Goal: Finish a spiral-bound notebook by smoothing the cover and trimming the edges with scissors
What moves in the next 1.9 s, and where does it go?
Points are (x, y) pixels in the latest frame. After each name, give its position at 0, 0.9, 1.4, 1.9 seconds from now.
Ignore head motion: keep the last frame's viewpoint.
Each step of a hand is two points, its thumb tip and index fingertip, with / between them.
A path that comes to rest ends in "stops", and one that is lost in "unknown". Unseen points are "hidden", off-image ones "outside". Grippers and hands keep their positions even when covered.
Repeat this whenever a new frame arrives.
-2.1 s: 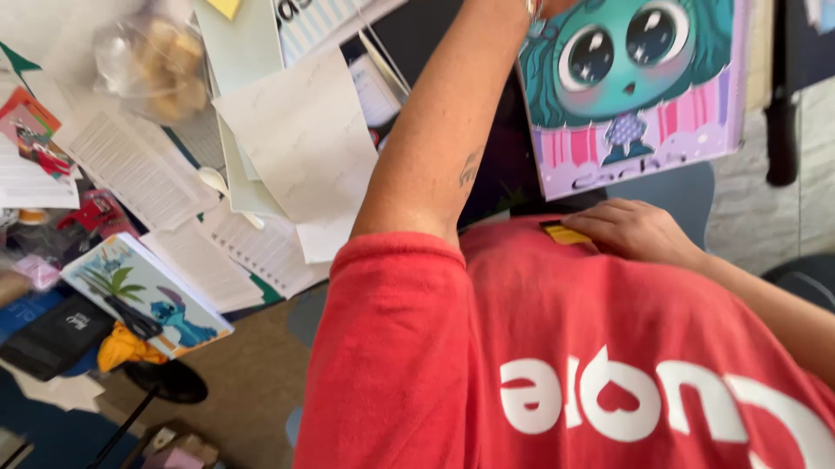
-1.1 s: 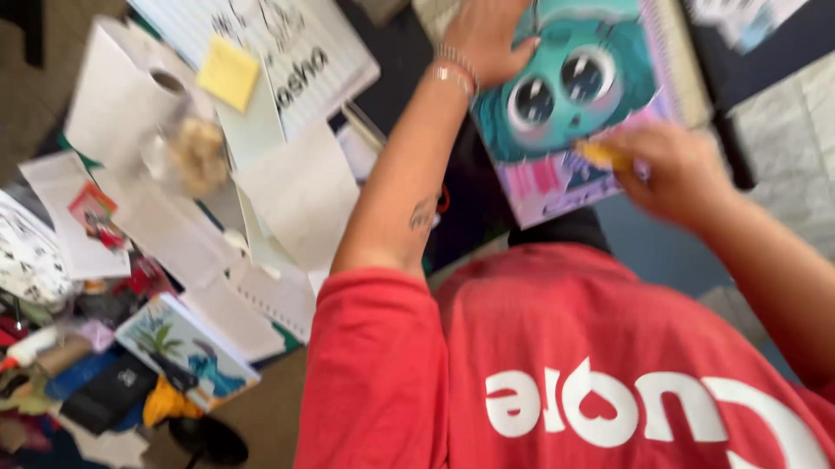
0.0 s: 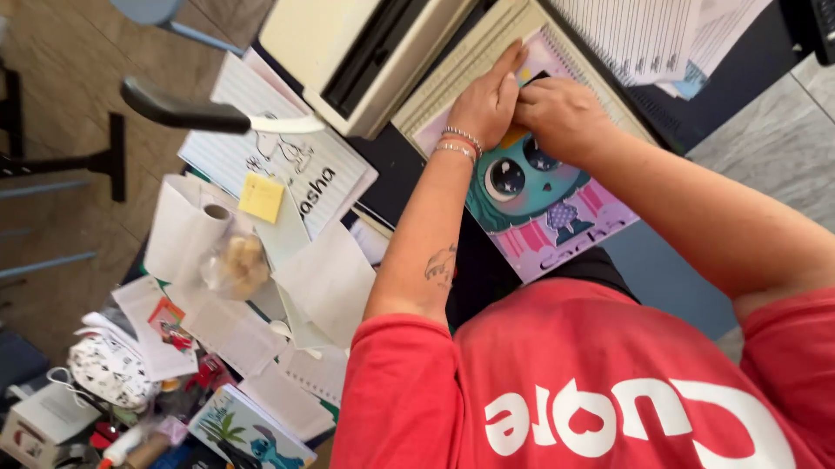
yellow squeegee with black edge: (526, 104) (613, 235) (567, 168) (490, 110)
left hand: (511, 78)/(522, 39) (497, 124)/(527, 83) (570, 244)/(585, 198) (564, 232)/(594, 209)
right hand: (527, 121)/(511, 116) (608, 233)/(603, 220) (581, 176)/(559, 168) (504, 104)/(478, 90)

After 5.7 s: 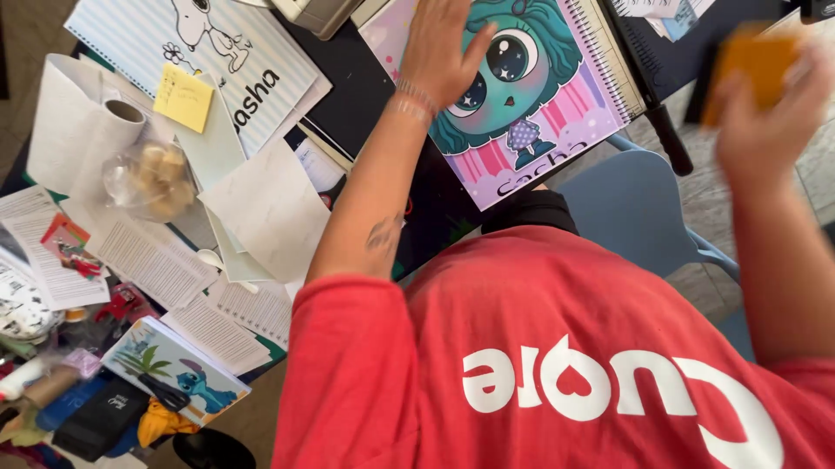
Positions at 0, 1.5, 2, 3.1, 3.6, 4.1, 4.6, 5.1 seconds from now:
pink spiral notebook with teal cartoon character: (496, 76) (485, 128) (525, 126) (520, 132) (507, 127) (514, 132) (509, 130) (470, 190)
yellow squeegee with black edge: (746, 76) (741, 22) stops
right hand: (730, 83)/(777, 56) (519, 256)/(504, 241) (600, 174)/(608, 166) (619, 190)/(624, 158) (627, 183)/(618, 155) (629, 176)/(618, 162) (616, 161)/(614, 138) (623, 151)/(620, 131)

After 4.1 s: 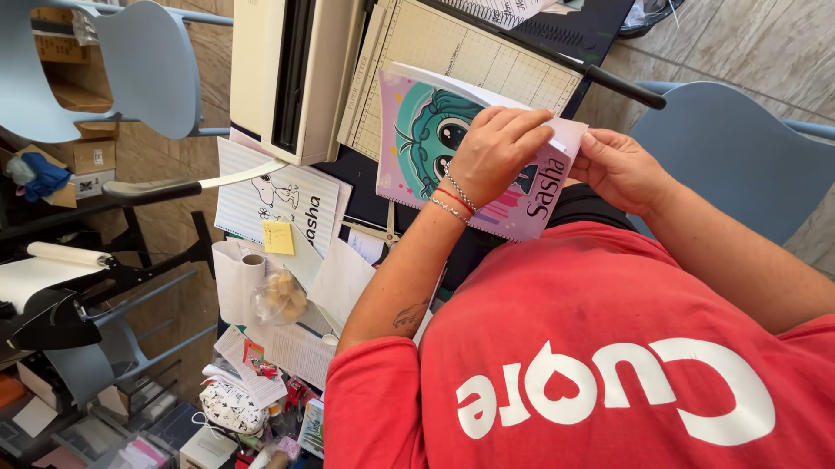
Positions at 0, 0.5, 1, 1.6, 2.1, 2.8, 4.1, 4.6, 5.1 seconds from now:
pink spiral notebook with teal cartoon character: (472, 154) (456, 159) (442, 223) (430, 304) (440, 410) (467, 360) (556, 344) (643, 375) (677, 398)
large scissors with black and red handles: (389, 237) (389, 237) (389, 237) (389, 237) (389, 237) (389, 237) (414, 209) (564, 17) (784, 163)
left hand: (545, 147)/(550, 127) (495, 206)/(489, 217) (439, 311)/(437, 332) (405, 410)/(405, 419) (383, 448)/(372, 455) (442, 362)/(442, 359) (531, 401)/(525, 381) (612, 425)/(599, 427) (651, 464)/(636, 466)
right hand: (582, 139)/(565, 133) (570, 131)/(559, 114) (579, 119)/(564, 105) (516, 204)/(496, 168) (469, 372)/(430, 344) (510, 347)/(470, 331) (411, 224)/(402, 221) (581, 31)/(602, 44) outside/(809, 166)

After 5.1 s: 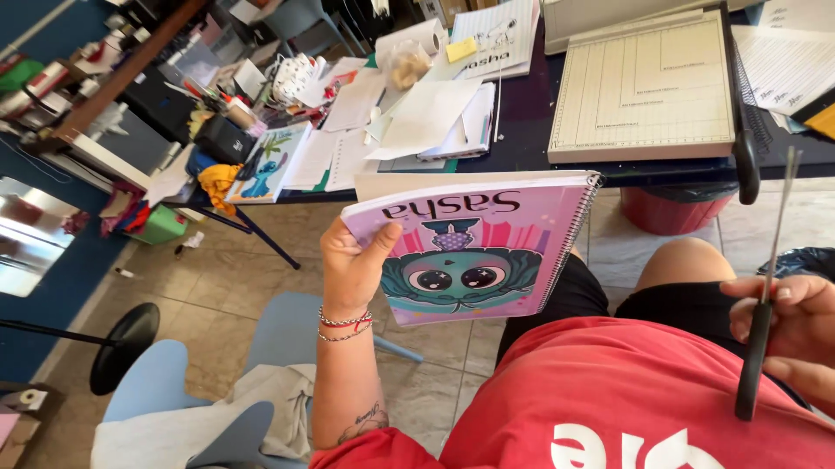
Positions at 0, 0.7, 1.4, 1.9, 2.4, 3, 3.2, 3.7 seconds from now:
pink spiral notebook with teal cartoon character: (470, 248) (447, 258) (452, 247) (484, 274) (489, 285) (487, 288) (485, 294) (482, 287)
large scissors with black and red handles: (765, 300) (762, 322) (793, 349) (798, 298) (803, 288) (825, 276) (832, 277) outside
left hand: (396, 227)/(389, 218) (372, 233)/(366, 222) (390, 217)/(386, 203) (404, 249)/(393, 228) (406, 261)/(399, 236) (402, 266)/(394, 242) (401, 265)/(395, 239) (393, 257)/(385, 238)
right hand: (765, 372)/(781, 300) (730, 419)/(730, 325) (766, 418)/(757, 322) (814, 393)/(769, 305) outside/(797, 289) outside outside outside

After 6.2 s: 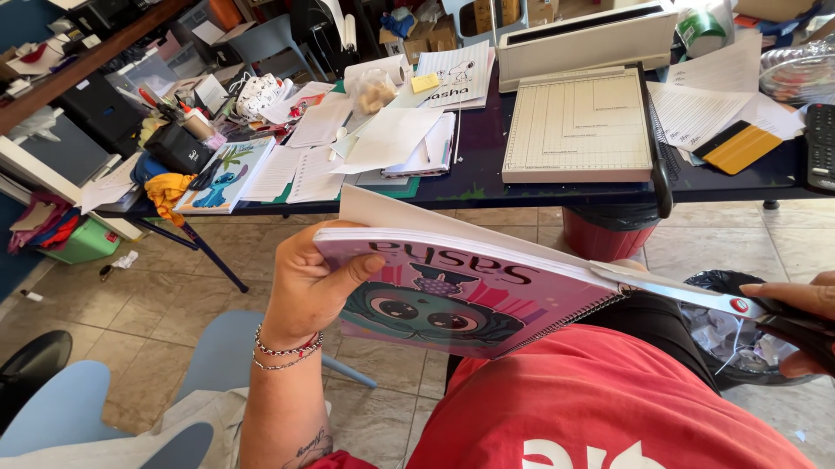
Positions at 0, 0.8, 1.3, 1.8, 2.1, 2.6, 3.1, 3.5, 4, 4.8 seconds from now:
pink spiral notebook with teal cartoon character: (459, 287) (464, 286) (472, 288) (476, 288) (474, 288) (476, 288) (477, 290) (485, 290) (492, 291) (496, 291)
large scissors with black and red handles: hidden (722, 310) (720, 313) (708, 313) (704, 317) (707, 320) (708, 320) (693, 319) stops
left hand: (378, 262)/(372, 238) (388, 265)/(383, 239) (392, 263)/(385, 239) (397, 271)/(390, 242) (397, 271)/(389, 244) (398, 272)/(389, 243) (399, 276)/(389, 248) (404, 279)/(398, 252) (411, 278)/(406, 251) (415, 278)/(411, 252)

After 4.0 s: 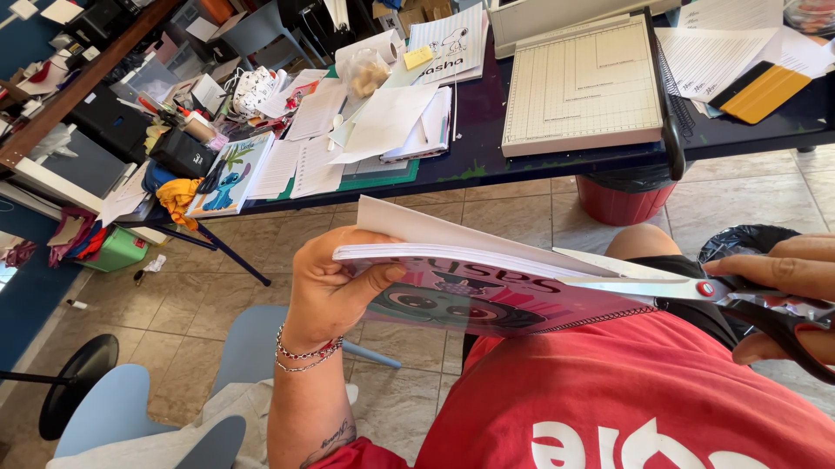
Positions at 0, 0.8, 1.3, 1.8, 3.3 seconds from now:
pink spiral notebook with teal cartoon character: (485, 280) (490, 280) (496, 279) (499, 289) (507, 290)
large scissors with black and red handles: (705, 289) (706, 286) (712, 280) (722, 266) (703, 259)
left hand: (401, 273)/(392, 246) (405, 273)/(397, 247) (405, 268)/(401, 246) (431, 275)/(429, 255) (445, 277)/(444, 254)
right hand: (743, 361)/(708, 258) (740, 354)/(713, 262) (742, 343)/(718, 259) (750, 338)/(722, 247) (729, 332)/(703, 241)

